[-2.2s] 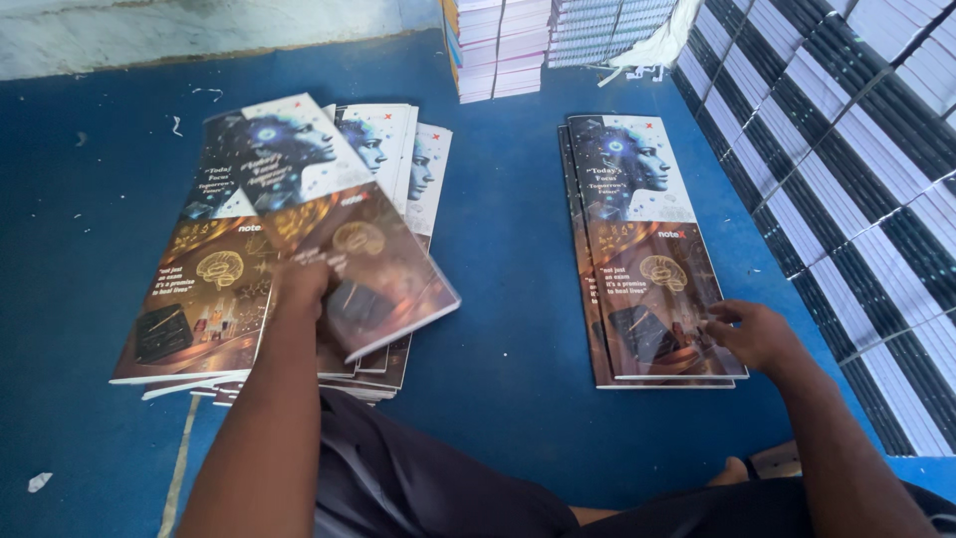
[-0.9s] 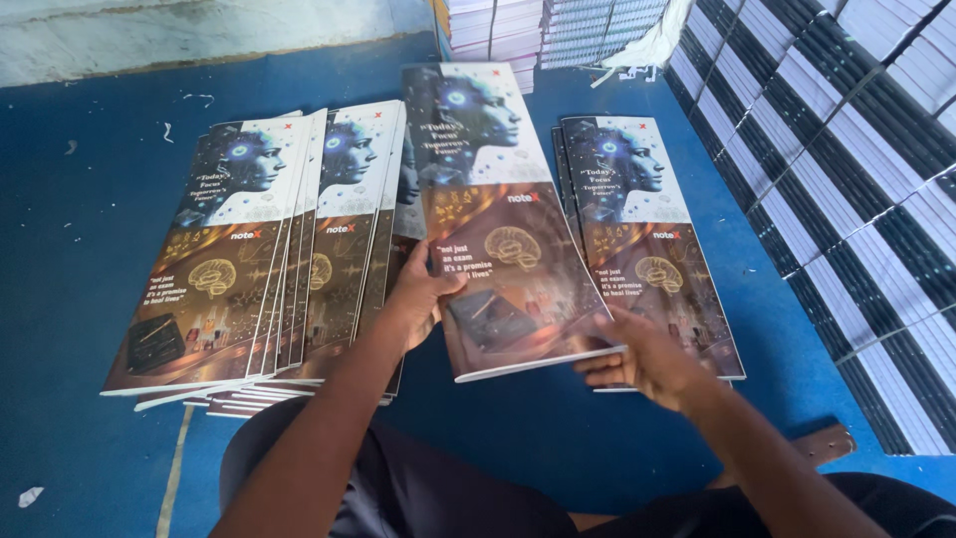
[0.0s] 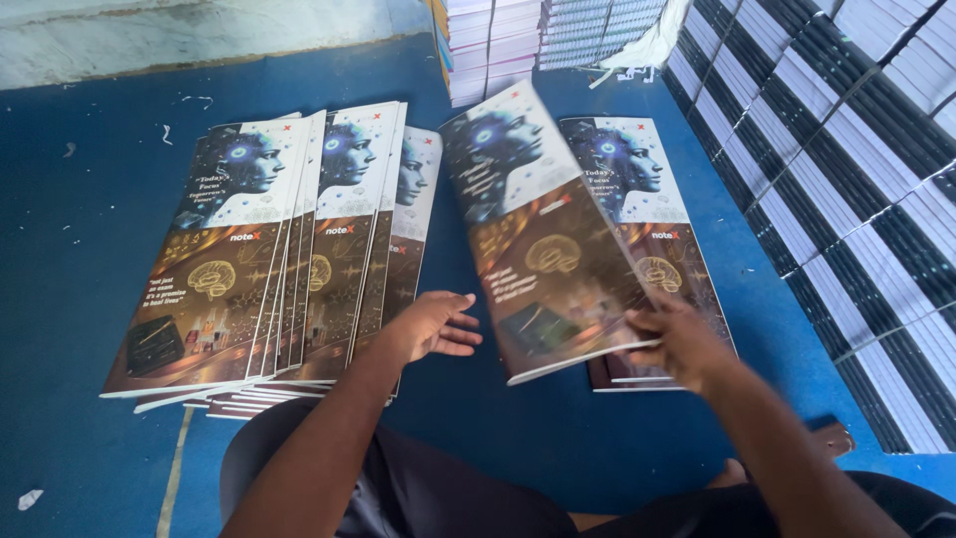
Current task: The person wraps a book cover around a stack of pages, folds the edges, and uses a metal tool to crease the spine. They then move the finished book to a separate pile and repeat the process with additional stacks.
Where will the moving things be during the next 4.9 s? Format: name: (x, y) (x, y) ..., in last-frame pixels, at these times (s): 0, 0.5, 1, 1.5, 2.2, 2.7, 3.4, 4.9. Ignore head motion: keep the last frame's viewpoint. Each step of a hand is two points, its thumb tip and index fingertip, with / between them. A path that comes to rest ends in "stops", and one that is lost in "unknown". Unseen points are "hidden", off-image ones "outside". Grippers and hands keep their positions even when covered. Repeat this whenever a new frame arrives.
noteX notebook with robot face and brain cover: (541, 221) (634, 193) (648, 215) (649, 221) (652, 232) stops
noteX notebook with robot face and brain cover: (221, 242) (221, 242) (221, 242) (221, 242) (221, 242) (228, 237) (293, 210) (386, 181)
left hand: (470, 298)/(467, 302) (466, 294)/(456, 296) (461, 291)/(454, 293) (412, 253)/(419, 250) (309, 268)/(230, 262) (310, 278)/(276, 279) (336, 268)/(316, 250) (385, 242)/(366, 220)
right hand: (637, 315)/(639, 288) (732, 287)/(721, 272) (754, 302)/(743, 298) (747, 314)/(757, 314) (725, 301)/(758, 277) (725, 304)/(758, 277) (722, 306)/(753, 278) (669, 305)/(683, 275)

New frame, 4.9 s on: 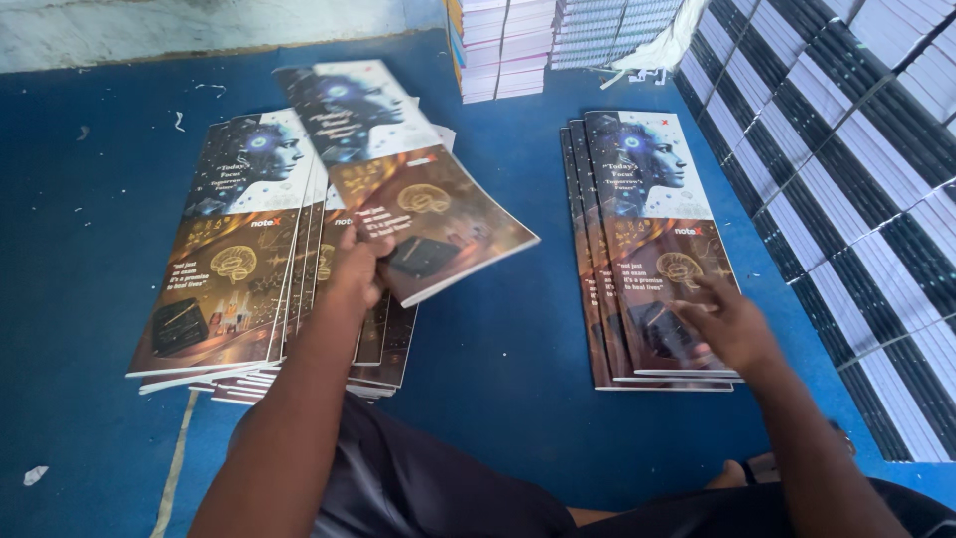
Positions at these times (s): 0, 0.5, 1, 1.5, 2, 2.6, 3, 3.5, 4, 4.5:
noteX notebook with robot face and brain cover: (394, 176) (479, 189) (517, 237) (558, 223) (643, 202) (667, 215) (667, 225) stops
noteX notebook with robot face and brain cover: (235, 232) (235, 232) (235, 232) (235, 232) (235, 232) (235, 232) (235, 232) (235, 232) (223, 238) (295, 226)
left hand: (392, 238)/(373, 215) (457, 257)/(445, 228) (485, 288)/(480, 269) (476, 290)/(478, 290) (472, 289)/(474, 290) (473, 289)/(473, 291) (472, 291)/(473, 290) (353, 228)/(353, 221) (331, 269)/(254, 279) (374, 259)/(370, 255)
right hand: (677, 306)/(692, 275) (636, 288)/(594, 312) (603, 325)/(594, 323) (656, 304)/(649, 284) (738, 283)/(724, 270) (772, 294)/(759, 296) (761, 325)/(763, 331) (754, 329)/(769, 288) (735, 314)/(757, 284) (718, 314)/(737, 278)

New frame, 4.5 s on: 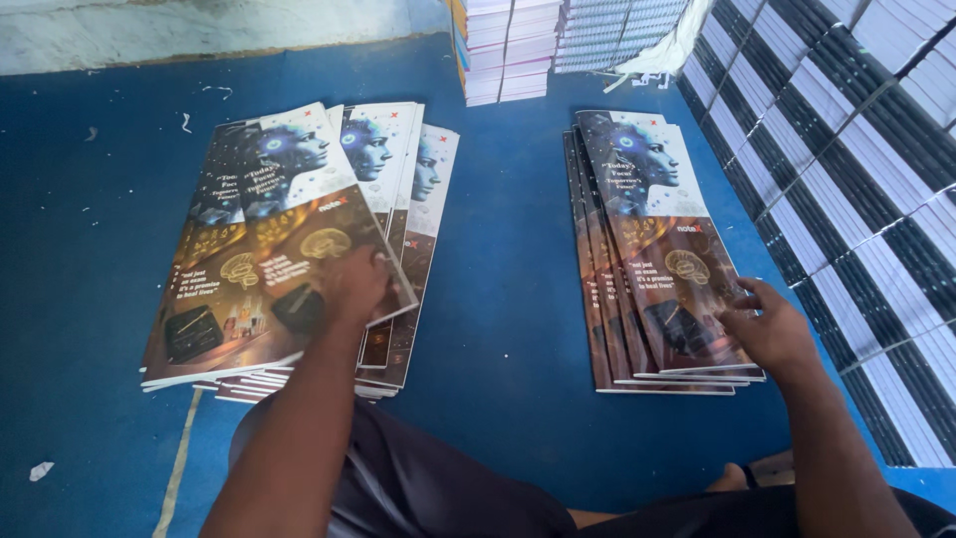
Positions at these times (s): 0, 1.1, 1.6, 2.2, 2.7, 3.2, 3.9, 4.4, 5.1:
noteX notebook with robot face and brain cover: (306, 218) (358, 207) (396, 191) (487, 218) (512, 233) (570, 187) (682, 195) (684, 226) (687, 227)
left hand: (381, 256)/(376, 252) (363, 243)/(362, 240) (400, 243)/(381, 220) (477, 264)/(469, 243) (496, 273)/(486, 254) (485, 287)/(482, 287) (480, 285)/(477, 285) (434, 256)/(437, 255) (288, 268)/(241, 259)
right hand: (722, 316)/(742, 281) (720, 317)/(742, 283) (701, 311)/(717, 280) (629, 292)/(595, 319) (615, 316)/(606, 326) (674, 286)/(674, 281) (790, 293)/(780, 297) (774, 317)/(765, 320) (758, 321)/(800, 304)

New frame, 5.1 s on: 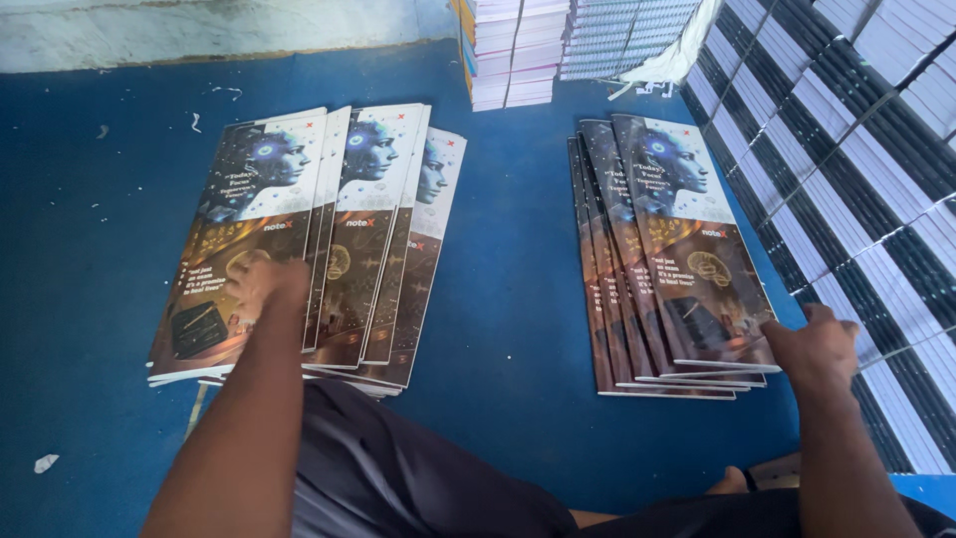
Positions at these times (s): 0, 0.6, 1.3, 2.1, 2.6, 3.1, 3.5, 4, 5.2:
noteX notebook with robot face and brain cover: (248, 233) (292, 224) (311, 219) (363, 202) (428, 202) (481, 225) (510, 234) (549, 198) (694, 215)
left hand: (299, 267)/(254, 258) (364, 275)/(343, 271) (318, 281)/(262, 266) (359, 260)/(359, 254) (426, 263)/(420, 249) (472, 284)/(468, 267) (491, 293)/(484, 273) (487, 297)/(489, 297) (473, 288)/(475, 288)
right hand: (766, 325)/(810, 309) (760, 322)/(761, 285) (735, 321)/(751, 284) (722, 312)/(737, 281) (676, 310)/(689, 281) (618, 300)/(601, 313) (611, 313)/(596, 333) (651, 293)/(639, 299) (770, 296)/(764, 305)

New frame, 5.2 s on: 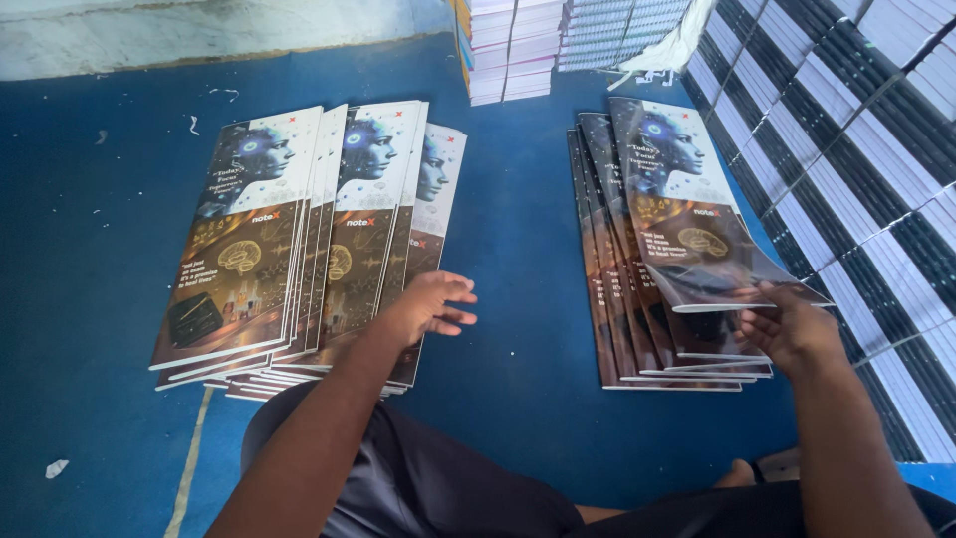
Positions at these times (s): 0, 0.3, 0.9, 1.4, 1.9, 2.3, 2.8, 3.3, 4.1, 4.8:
noteX notebook with robot face and brain cover: (243, 226) (243, 226) (243, 226) (228, 229) (269, 228) (270, 224) (267, 221) (287, 208) (377, 203) (450, 222)
left hand: (466, 285)/(468, 285) (448, 268)/(448, 267) (353, 240)/(325, 224) (328, 280)/(259, 273) (370, 275)/(345, 272) (350, 268)/(337, 260) (300, 267)/(261, 277) (312, 270)/(302, 264) (419, 249)/(422, 251) (490, 289)/(499, 294)
right hand: (765, 286)/(760, 296) (748, 301)/(743, 310) (709, 321)/(723, 302) (691, 319)/(696, 292) (686, 314)/(686, 297) (681, 314)/(685, 292) (679, 314)/(681, 294) (674, 311)/(676, 291) (646, 314)/(646, 301) (603, 304)/(588, 315)

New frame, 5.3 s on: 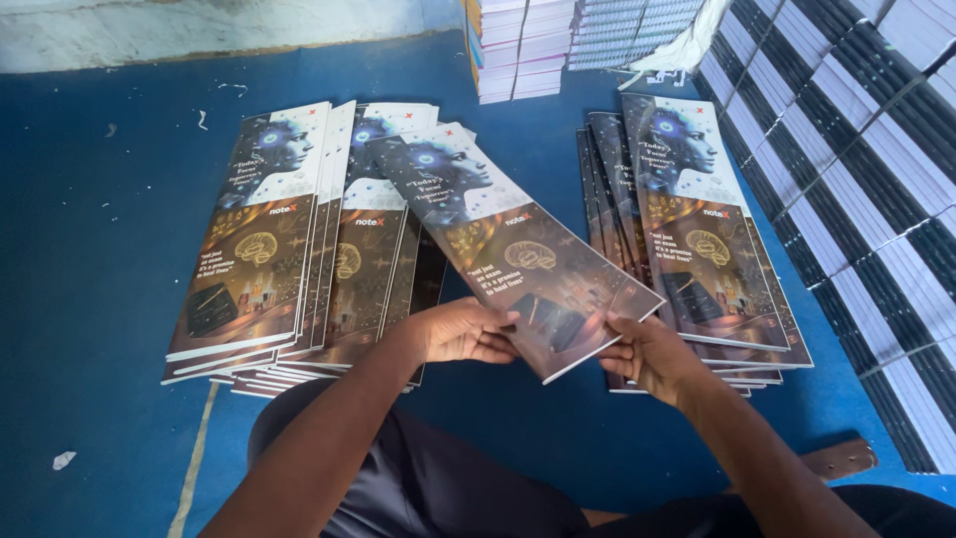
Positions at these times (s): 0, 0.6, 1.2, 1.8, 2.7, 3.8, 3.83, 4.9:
noteX notebook with robot face and brain cover: (505, 238) (620, 171) (693, 197) (693, 213) (705, 212) stops
noteX notebook with robot face and brain cover: (258, 223) (258, 223) (258, 223) (258, 223) (258, 223) (341, 227) (341, 227) (347, 237)
left hand: (514, 316)/(520, 325) (488, 284)/(492, 284) (486, 283)/(492, 284) (485, 280)/(488, 283) (337, 253)/(317, 243) (448, 289)/(434, 275) (444, 284)/(430, 269) (357, 288)/(291, 287)
right hand: (614, 318)/(603, 327) (710, 274)/(699, 266) (776, 288)/(767, 287) (757, 305)/(758, 310) (685, 308)/(687, 298) (677, 311)/(685, 280) stops

